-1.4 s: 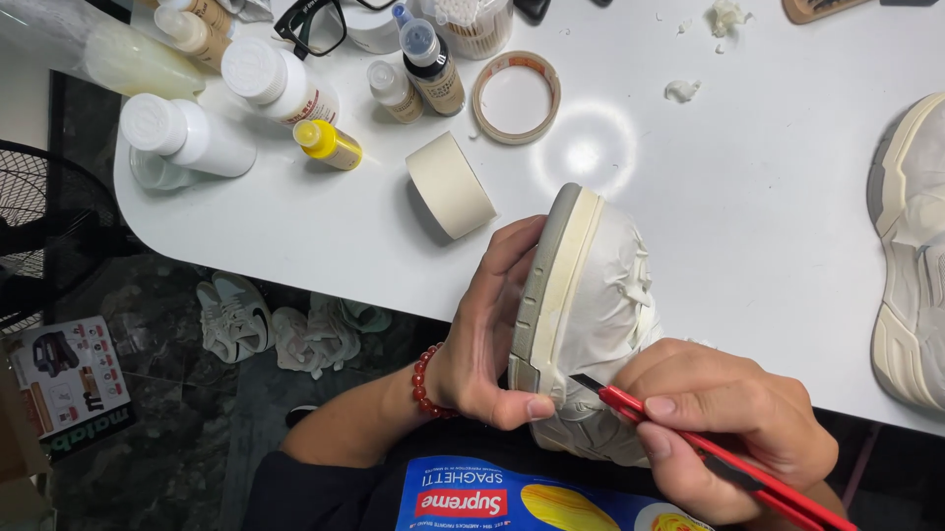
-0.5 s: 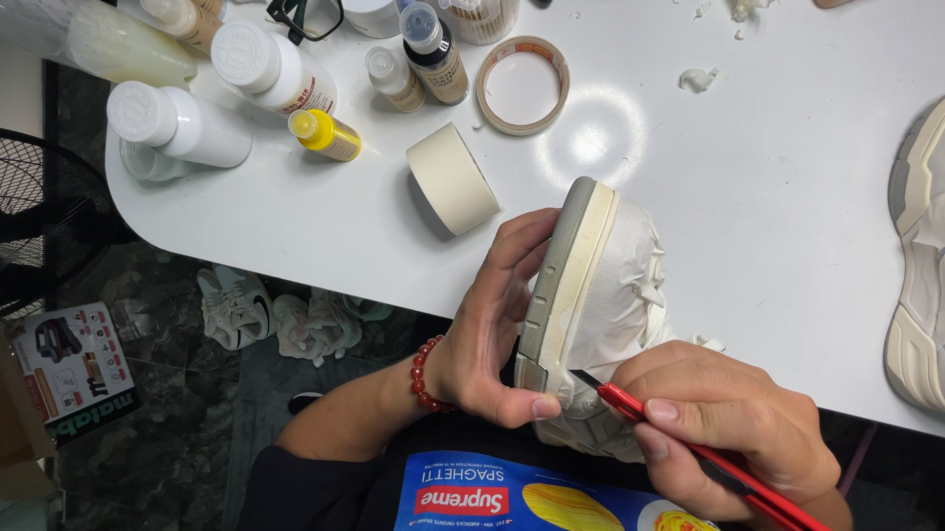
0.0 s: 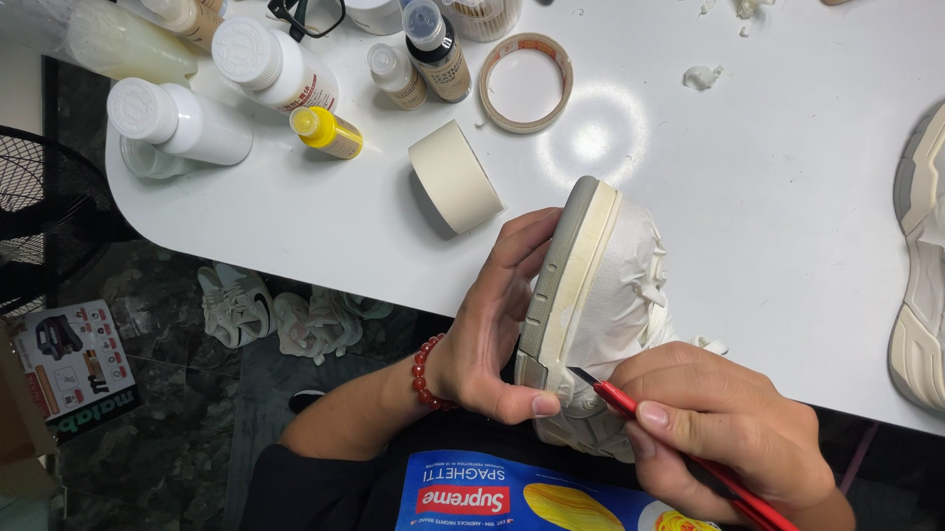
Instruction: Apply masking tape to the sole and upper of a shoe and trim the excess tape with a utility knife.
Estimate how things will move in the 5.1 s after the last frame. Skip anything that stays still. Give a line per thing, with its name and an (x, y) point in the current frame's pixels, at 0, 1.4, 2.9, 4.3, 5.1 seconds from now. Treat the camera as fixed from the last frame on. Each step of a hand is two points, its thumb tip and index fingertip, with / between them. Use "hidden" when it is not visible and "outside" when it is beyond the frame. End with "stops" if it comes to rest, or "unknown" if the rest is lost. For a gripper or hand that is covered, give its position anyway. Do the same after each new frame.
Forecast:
red utility knife: (700, 459) (694, 453) (686, 455) (667, 452) (665, 453)
left hand: (548, 406)/(556, 222) (542, 398)/(556, 217) (540, 387)/(552, 212) (538, 378)/(552, 208) (538, 373)/(548, 205)
right hand: (624, 425)/(639, 406) (626, 446)/(637, 407) (618, 422)/(645, 408) (593, 410)/(623, 403) (592, 416)/(627, 407)

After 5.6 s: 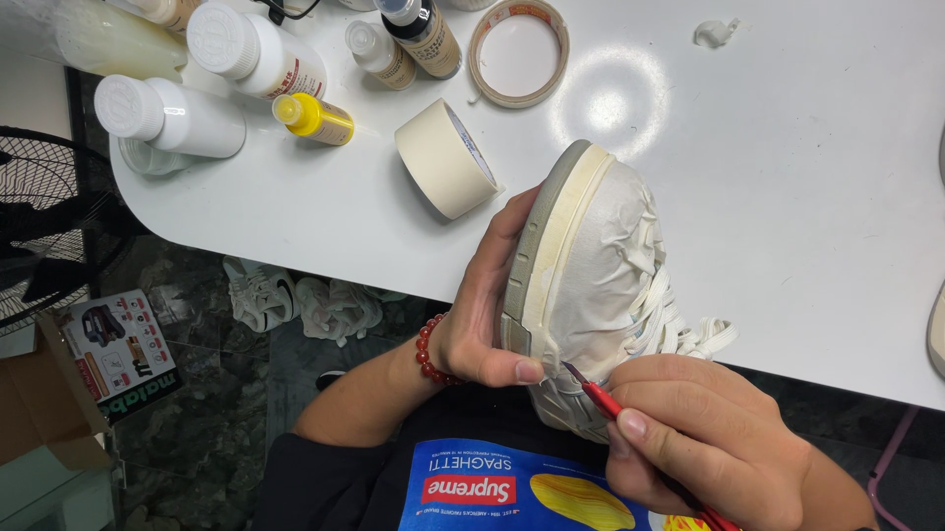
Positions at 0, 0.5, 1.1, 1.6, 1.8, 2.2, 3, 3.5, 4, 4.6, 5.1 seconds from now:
white sneaker with masking-taped toe: (592, 296) (592, 295) (595, 295) (598, 292) (595, 291) (604, 288) (612, 258) (607, 258) (602, 263) (603, 259) (598, 265)
red utility knife: (661, 463) (658, 461) (661, 464) (661, 462) (658, 462) (753, 349) (710, 259) (711, 264) (714, 277) (717, 279) (714, 298)
scrap of white masking tape: hidden hidden hidden hidden hidden hidden hidden (567, 267) (555, 243) (554, 261) (546, 284)
left hand: (533, 371)/(545, 193) (533, 368)/(544, 192) (534, 363)/(545, 190) (535, 359)/(546, 186) (533, 356)/(544, 184) (549, 331)/(548, 182) (578, 277)/(553, 257) (575, 261)/(543, 248) (551, 246)/(527, 228) (552, 282)/(532, 226) (540, 285)/(549, 251)
right hand: (592, 419)/(624, 409) (586, 417)/(618, 410) (589, 424)/(623, 416) (598, 411)/(627, 414) (602, 407)/(625, 410) (688, 349)/(720, 279) (612, 266)/(670, 194) (612, 274)/(670, 212) (615, 284)/(676, 228) (619, 289)/(678, 220) (614, 301)/(681, 241)

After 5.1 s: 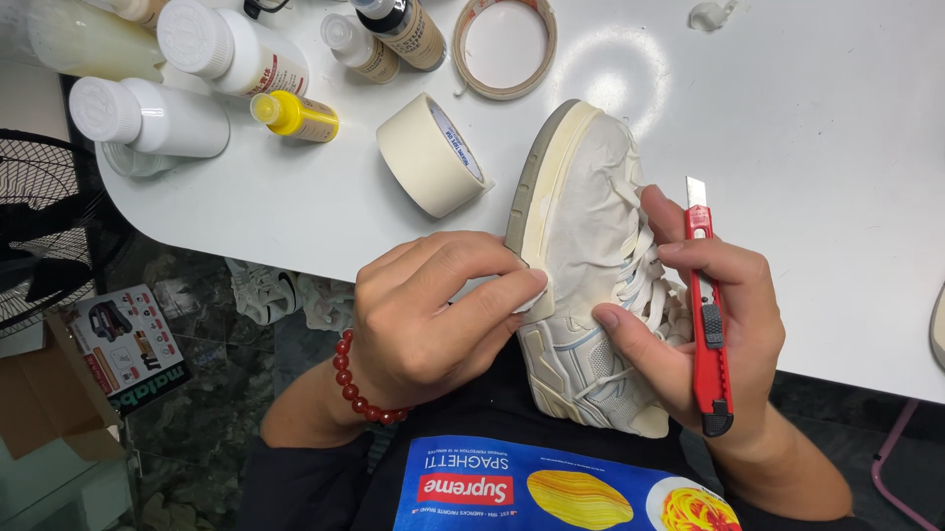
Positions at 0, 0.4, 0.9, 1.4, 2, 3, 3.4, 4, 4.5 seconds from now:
white sneaker with masking-taped toe: (588, 276) (595, 284) (595, 314) (580, 326) (582, 331) (608, 305) (617, 288) (629, 284) (626, 292)
red utility knife: (707, 310) (721, 321) (729, 392) (677, 483) (666, 472) (688, 475) (705, 464) (788, 419) (729, 347)
scrap of white masking tape: (529, 302) (489, 268) (495, 312) (526, 381) (556, 434) (496, 379) (485, 339) (533, 255) (553, 230)
left hand: (525, 301)/(529, 270) (527, 291)/(503, 204) (502, 340)/(560, 235) (548, 410)/(572, 291) (611, 440)/(589, 336) (529, 387)/(544, 285) (525, 355)/(545, 262) (564, 286)/(561, 191) (593, 263)/(593, 176)
right hand: (605, 312)/(672, 251) (615, 318)/(689, 261) (634, 370)/(694, 319) (578, 417)/(630, 424) (563, 441)/(616, 427) (600, 422)/(639, 437) (606, 425)/(664, 433) (667, 362)/(734, 350) (607, 320)/(726, 294)

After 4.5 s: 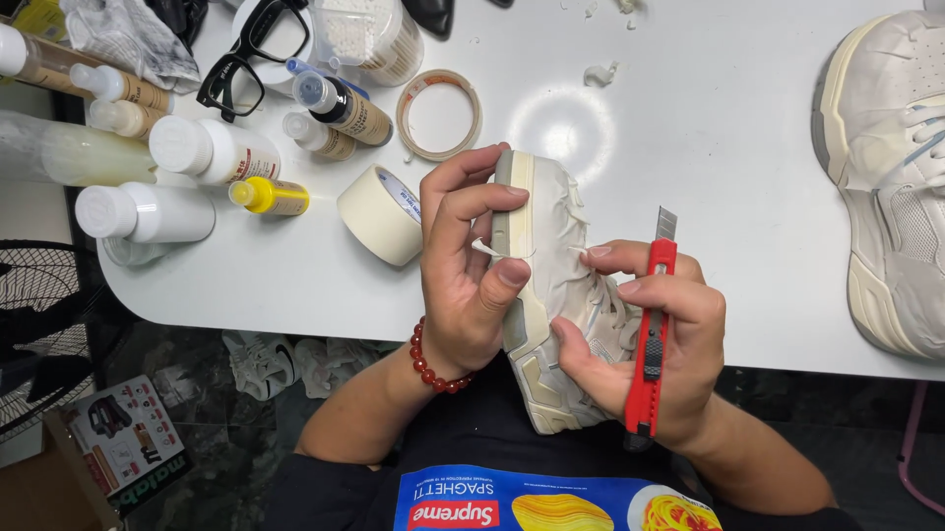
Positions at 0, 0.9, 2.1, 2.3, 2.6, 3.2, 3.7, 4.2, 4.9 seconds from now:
white sneaker with masking-taped toe: (555, 295) (568, 300) (582, 325) (579, 336) (571, 368) (564, 407) (546, 382) (552, 377) (550, 340)
red utility knife: (651, 333) (668, 315) (678, 333) (686, 349) (695, 388) (697, 409) (673, 374) (648, 341) (743, 294)
scrap of white masking tape: (484, 248) (481, 304) (497, 378) (500, 408) (498, 471) (510, 503) (483, 461) (474, 439) (428, 215)
left hand: (515, 270)/(516, 201) (496, 325)/(533, 240) (519, 397)/(553, 289) (527, 426)/(553, 314) (528, 483)/(539, 374) (544, 515)/(542, 436) (513, 472)/(520, 403) (499, 460)/(526, 397) (433, 217)/(479, 197)
right hand: (553, 326)/(633, 284) (560, 338)/(656, 257) (570, 353)/(672, 269) (568, 364)/(686, 277) (565, 390)/(692, 307) (575, 399)/(685, 315) (574, 402)/(633, 282) (600, 310)/(618, 257) (648, 278)/(687, 229)

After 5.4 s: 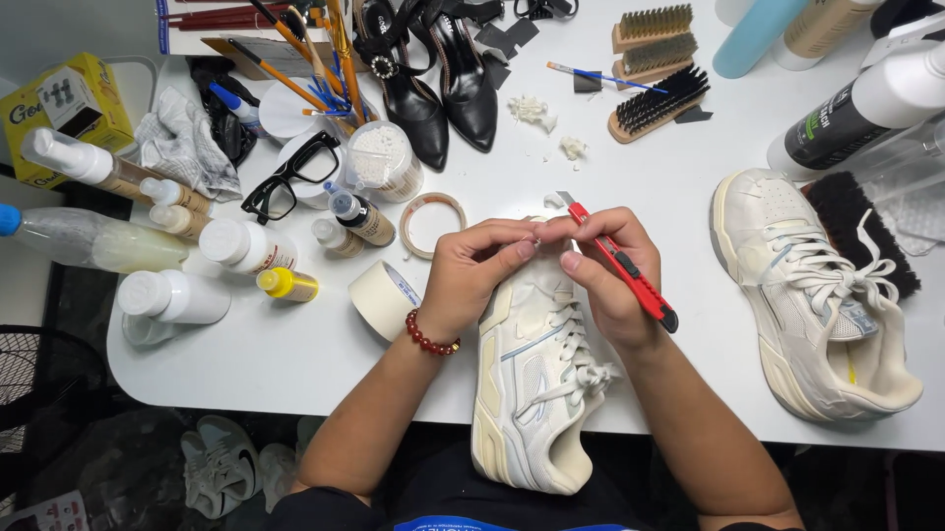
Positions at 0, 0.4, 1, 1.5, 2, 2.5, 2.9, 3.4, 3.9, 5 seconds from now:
white sneaker with masking-taped toe: (532, 361) (558, 344) (558, 344) (558, 344) (558, 344) (558, 344) (558, 344) (558, 344) (554, 334) (502, 346)
red utility knife: (620, 263) (634, 250) (614, 272) (691, 244) (712, 227) (719, 233) (717, 235) (708, 236) (650, 236) (607, 286)
left hand: (528, 250)/(538, 237) (516, 236)/(522, 214) (524, 241)/(527, 226) (504, 215)/(503, 214) (525, 122)/(525, 110) (517, 108)/(511, 101) (517, 116)/(495, 125) (528, 173)/(519, 188) (523, 252)/(526, 219) (496, 338)/(493, 260)
right hand: (571, 261)/(583, 235) (591, 238)/(599, 216) (570, 263)/(579, 243) (654, 219)/(657, 206) (679, 195)/(681, 185) (686, 199)/(689, 191) (681, 203)/(682, 194) (658, 205)/(671, 195) (603, 217)/(618, 202) (566, 297)/(573, 255)

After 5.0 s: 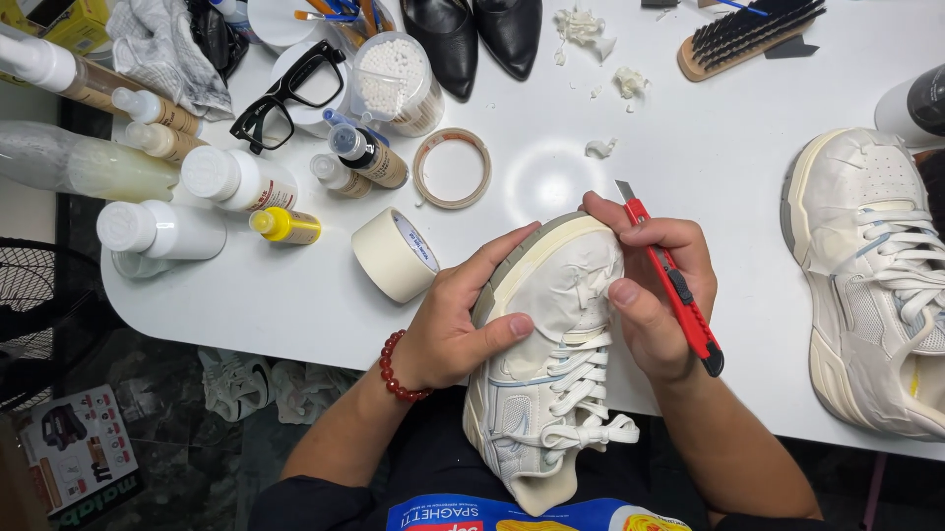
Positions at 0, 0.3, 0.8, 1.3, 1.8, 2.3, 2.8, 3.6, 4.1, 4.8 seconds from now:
white sneaker with masking-taped toe: (543, 351) (547, 363) (547, 389) (538, 376) (523, 377) (518, 371) (517, 368) (510, 370) (496, 369) (487, 358)
red utility knife: (670, 279) (663, 304) (660, 338) (646, 325) (605, 310) (590, 321) (596, 328) (572, 319) (564, 336) (566, 327)
left hand: (530, 327)/(533, 230) (524, 327)/(540, 249) (503, 367)/(537, 317) (515, 331)/(551, 280) (457, 307)/(467, 260) (516, 311)/(482, 210) (511, 335)/(491, 224) (504, 364)/(491, 248) (497, 372)/(481, 261) (486, 364)/(467, 246)
right hand: (618, 286)/(632, 234) (588, 326)/(634, 258) (613, 373)/(626, 300) (594, 312)/(599, 280) (564, 313)/(542, 259) (555, 318)/(541, 267) (560, 327)/(548, 277) (540, 387)/(526, 267) (531, 404)/(527, 281) (525, 381)/(531, 276)

